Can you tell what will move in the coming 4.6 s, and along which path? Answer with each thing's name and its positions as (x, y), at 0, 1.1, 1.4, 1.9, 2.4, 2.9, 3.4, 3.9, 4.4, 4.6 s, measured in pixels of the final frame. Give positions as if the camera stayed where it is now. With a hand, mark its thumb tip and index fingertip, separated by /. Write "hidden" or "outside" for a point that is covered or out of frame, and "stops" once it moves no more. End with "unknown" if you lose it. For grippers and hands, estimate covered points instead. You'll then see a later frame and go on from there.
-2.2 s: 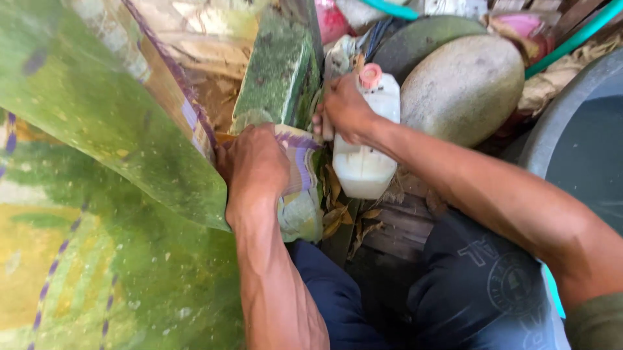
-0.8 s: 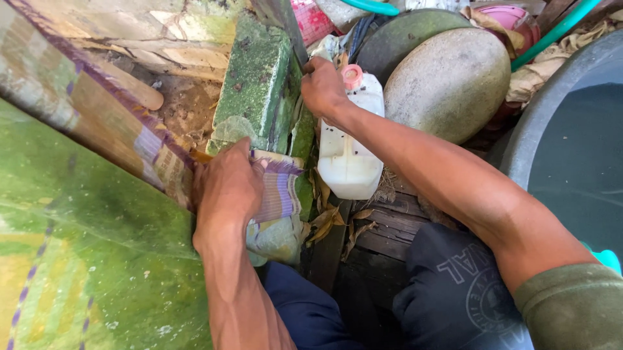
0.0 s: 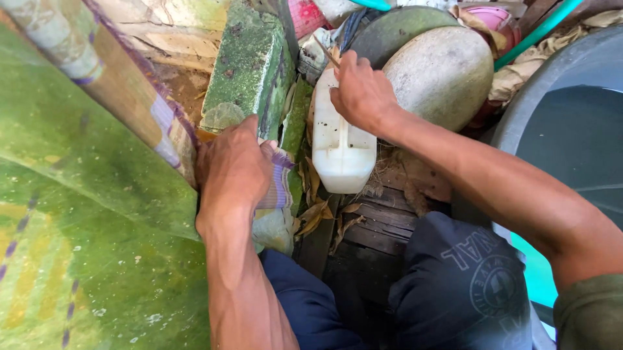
white plastic jerrycan with red cap: (344, 136) (400, 172) (397, 170) (407, 171) (400, 144) stops
small knife: (331, 56) (405, 139) (404, 144) (407, 141) (351, 95) (302, 55) (310, 86) (313, 86) (315, 54) (317, 41)
mossy green woven mat with purple trim: (109, 175) (145, 192) (142, 195) (135, 194) (126, 190) (118, 171) (122, 166) (126, 170) (128, 176) (130, 178)
left hand: (272, 146)/(256, 120) (294, 161)/(275, 133) (296, 160)/(278, 137) (294, 160)/(274, 134) (283, 156)/(270, 141) (278, 157)/(262, 129) (275, 156)/(258, 127) (278, 159)/(262, 130) stops
right hand: (335, 85)/(351, 66) (417, 146)/(424, 130) (423, 146)/(426, 135) (409, 159)/(424, 137) (320, 89)/(317, 90) (306, 97)/(306, 61) (314, 105)/(312, 87) (317, 101)/(312, 87) (329, 79)/(324, 56) (332, 42)/(330, 49)

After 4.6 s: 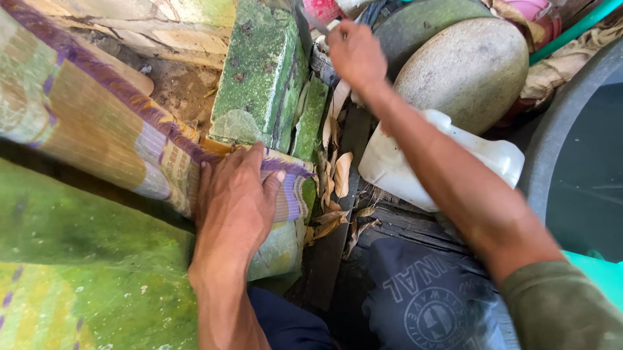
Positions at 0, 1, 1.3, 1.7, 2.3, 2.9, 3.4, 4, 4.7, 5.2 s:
small knife: (321, 27) (321, 44) (315, 52) (319, 54) (321, 59) hidden hidden (300, 52) (289, 86) (308, 90)
mossy green woven mat with purple trim: (107, 206) (117, 224) (131, 227) (142, 229) (142, 235) (144, 231) (142, 229) (129, 234) (112, 247) (113, 248)
left hand: (278, 175)/(258, 142) (279, 173)/(258, 140) (279, 176)/(256, 140) (277, 176)/(253, 144) (278, 177)/(254, 144) (277, 177)/(253, 144) (278, 177)/(254, 147) (271, 177)/(250, 150) (264, 194)/(242, 163) (260, 200)/(239, 170)
right hand: (339, 29)/(336, 36) (330, 46)/(335, 54) (326, 50)/(332, 55) (331, 50)/(337, 50) (337, 58)/(339, 61) (336, 59)/(330, 58) (331, 62)/(329, 61) (307, 70)/(306, 73) (289, 120)/(294, 84) (309, 120)/(312, 90)

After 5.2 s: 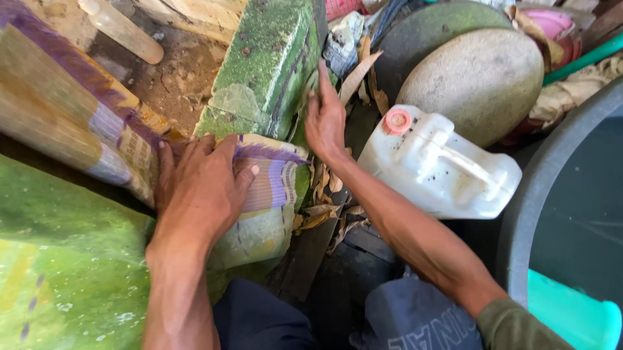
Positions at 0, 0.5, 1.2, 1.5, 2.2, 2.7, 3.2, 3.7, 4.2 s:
small knife: (319, 60) (323, 63) (313, 52) (325, 58) (293, 84) (302, 97) (293, 95) (284, 98) (296, 100)
mossy green woven mat with purple trim: (92, 194) (91, 196) (97, 198) (97, 198) (101, 199) (100, 198) (99, 202) (96, 206) (103, 215)
right hand: (316, 94)/(324, 62) (319, 90)/(331, 56) (312, 71)/(318, 39) (323, 81)/(329, 48) (293, 110)/(302, 73) (303, 125)/(309, 91) (292, 123)/(297, 89) (279, 120)/(288, 92) (292, 125)/(300, 99)

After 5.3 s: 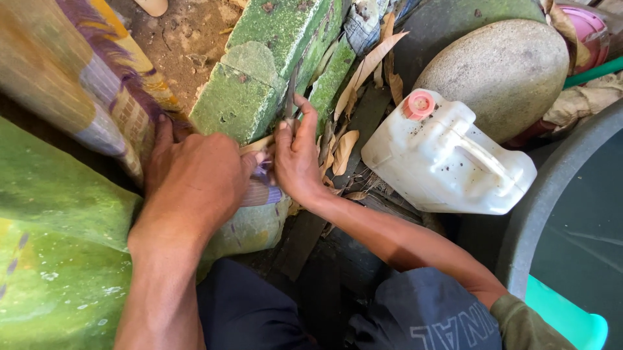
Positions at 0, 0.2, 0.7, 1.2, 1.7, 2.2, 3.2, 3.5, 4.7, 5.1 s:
small knife: (290, 97) (322, 102) (281, 136) (287, 127) (305, 117) (305, 111) (327, 66) (339, 67) (321, 59) (333, 47)
mossy green woven mat with purple trim: (83, 185) (79, 196) (74, 207) (74, 204) (72, 199) (60, 182) (77, 164) stops
left hand: (253, 157)/(234, 171) (248, 166)/(226, 180) (223, 171)/(215, 184) (221, 167)/(218, 179) (236, 162)/(220, 176) (248, 154)/(231, 156) (271, 156)/(262, 108) stops
right hand: (283, 121)/(294, 95) (307, 122)/(317, 102) (279, 159)/(286, 134) (291, 150)/(296, 127) (305, 139)/(308, 119) (306, 130)/(309, 111) (325, 88)/(332, 61) (330, 93)/(338, 60) (321, 84)/(326, 62) (328, 71)/(335, 50)

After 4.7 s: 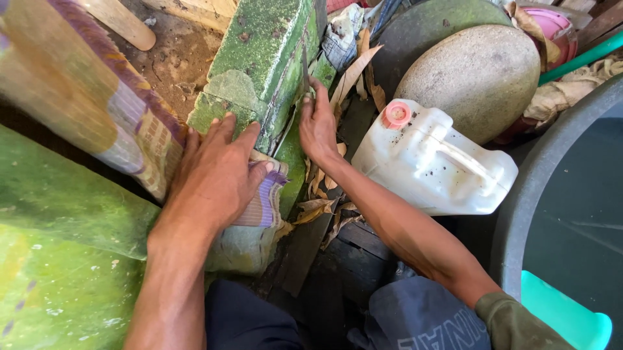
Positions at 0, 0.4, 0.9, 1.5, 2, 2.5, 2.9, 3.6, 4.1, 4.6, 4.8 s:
small knife: (306, 73) (314, 61) outside outside outside outside (340, 18) (326, 32) hidden hidden hidden
mossy green woven mat with purple trim: (97, 187) (99, 183) (78, 178) (59, 174) (57, 173) (69, 171) (76, 171) (95, 162) (98, 162) (98, 166) (93, 165)
crumpled grey-white bag: (342, 36) (342, 36) (342, 36) (342, 36) (342, 36) (342, 36) (342, 36) (342, 36) (331, 31) (333, 21) (338, 16)
left hand: (265, 169)/(254, 122) (267, 167)/(254, 122) (264, 171)/(254, 122) (272, 171)/(257, 126) (267, 174)/(256, 127) (266, 175)/(258, 126) (272, 171)/(258, 125) (285, 162)/(263, 111) stops
right hand: (308, 95)/(311, 75) (313, 83)/(317, 63) (321, 24)/(325, 0) outside outside outside (364, 21)/(358, 15) (342, 43)/(345, 45) (351, 55)/(347, 45) (347, 66)/(348, 52) (357, 58)/(358, 44)

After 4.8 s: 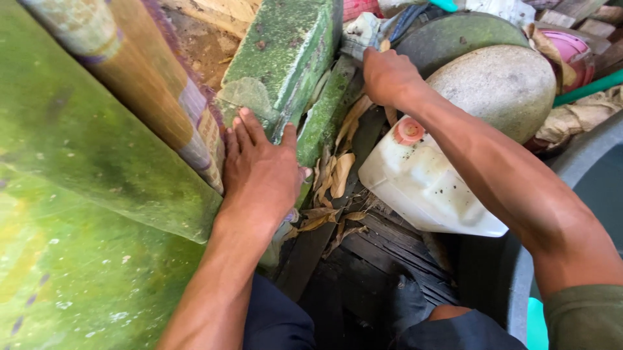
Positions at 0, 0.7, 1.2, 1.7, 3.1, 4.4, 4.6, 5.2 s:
small knife: hidden (377, 49) (377, 33) (340, 10) outside outside outside hidden
mossy green woven mat with purple trim: (117, 163) (114, 161) (102, 161) (91, 177) (72, 166) (68, 169) stops
crumpled grey-white bag: (360, 37) (364, 48) (368, 66) stops
left hand: (305, 167)/(286, 118) (307, 173)/(292, 123) (308, 174)/(288, 123) (306, 171)/(282, 125) (304, 169)/(266, 131) (306, 169)/(272, 138) (304, 172)/(270, 138) (300, 172)/(265, 137)
right hand: (372, 77)/(373, 64) (396, 57)/(392, 48) (382, 52)/(380, 33) (352, 50)/(349, 25) outside outside outside outside

